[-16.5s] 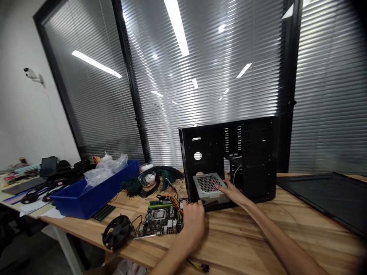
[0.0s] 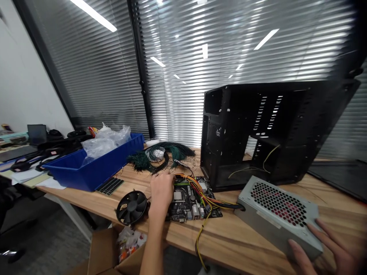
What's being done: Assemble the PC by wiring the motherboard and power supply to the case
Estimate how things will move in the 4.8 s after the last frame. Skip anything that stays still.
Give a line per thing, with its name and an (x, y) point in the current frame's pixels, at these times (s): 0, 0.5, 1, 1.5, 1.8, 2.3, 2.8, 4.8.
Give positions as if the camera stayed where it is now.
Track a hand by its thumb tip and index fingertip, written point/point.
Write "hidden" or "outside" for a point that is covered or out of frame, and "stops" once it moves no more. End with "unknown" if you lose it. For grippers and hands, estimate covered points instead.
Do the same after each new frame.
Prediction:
black and green motherboard: (188, 200) (189, 205) (197, 219) (196, 219) (198, 220) (198, 220) (197, 215) (184, 186)
orange, yellow and black power cable bundle: (205, 196) (205, 196) (205, 196) (208, 182) (208, 176) (202, 176) (202, 171) (228, 189)
left hand: (171, 178)/(174, 182) (175, 181)/(176, 185) (173, 192)/(177, 199) (176, 191)/(180, 198) (178, 190)/(181, 196) (180, 189)/(177, 184) (175, 196)/(171, 188) (167, 184)/(183, 171)

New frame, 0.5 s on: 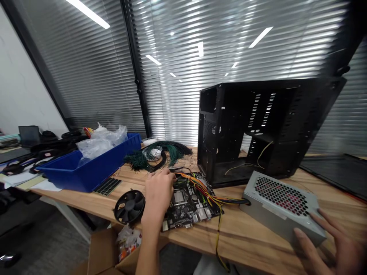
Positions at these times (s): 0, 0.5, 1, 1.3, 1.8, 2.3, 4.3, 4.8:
black and green motherboard: (186, 202) (194, 216) (193, 216) (195, 217) (195, 216) (194, 211) (181, 184) (182, 185)
orange, yellow and black power cable bundle: (208, 194) (208, 194) (203, 179) (203, 173) (197, 173) (197, 168) (223, 184) (214, 180)
left hand: (172, 179)/(173, 183) (171, 190)/(174, 197) (173, 189)/(177, 196) (175, 189)/(179, 194) (177, 187)/(174, 182) (172, 194)/(168, 186) (164, 182)/(180, 169) (162, 187)/(182, 168)

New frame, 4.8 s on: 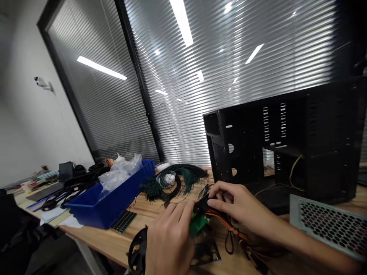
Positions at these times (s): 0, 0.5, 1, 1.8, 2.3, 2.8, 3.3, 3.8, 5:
black and green motherboard: (198, 222) (200, 223) (201, 219) (202, 219) (202, 219) (199, 219) (206, 215) (203, 222) (203, 219)
orange, yellow and black power cable bundle: (228, 225) (225, 224) (225, 223) (226, 225) (227, 226) (221, 209) (222, 211) (219, 223) (218, 206)
left hand: (176, 225)/(196, 200) (179, 226)/(196, 206) (182, 225)/(199, 205) (181, 225)/(197, 205) (182, 223)/(198, 206) (180, 226)/(196, 203) (201, 216)/(200, 197) (200, 212)/(201, 212) (199, 198)/(201, 199)
right hand: (207, 200)/(210, 203) (206, 203)/(212, 202) (207, 201)/(208, 201) (206, 201)/(208, 203) (208, 201)/(209, 204) (212, 213)/(211, 200) (215, 216)/(209, 203) (215, 226)/(209, 214) (217, 209)/(218, 217)

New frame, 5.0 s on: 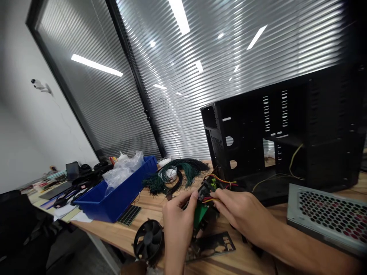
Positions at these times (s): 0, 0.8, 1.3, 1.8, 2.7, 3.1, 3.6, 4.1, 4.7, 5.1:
black and green motherboard: (202, 211) (203, 206) (203, 207) (200, 201) (207, 198) (206, 200) (208, 198) (209, 200) (212, 205) (212, 206)
orange, yellow and black power cable bundle: (217, 199) (210, 197) (206, 199) (204, 202) (215, 209) (214, 215) (220, 221) (223, 224) (225, 214) (220, 211)
right hand: (216, 201)/(217, 208) (212, 200)/(203, 190) (212, 197)/(204, 189) (205, 199)/(201, 196) (214, 195)/(208, 192) (211, 196)/(204, 197) (213, 197)/(206, 198) (212, 194)/(207, 196) (210, 194)/(203, 187) (206, 194)/(201, 191)

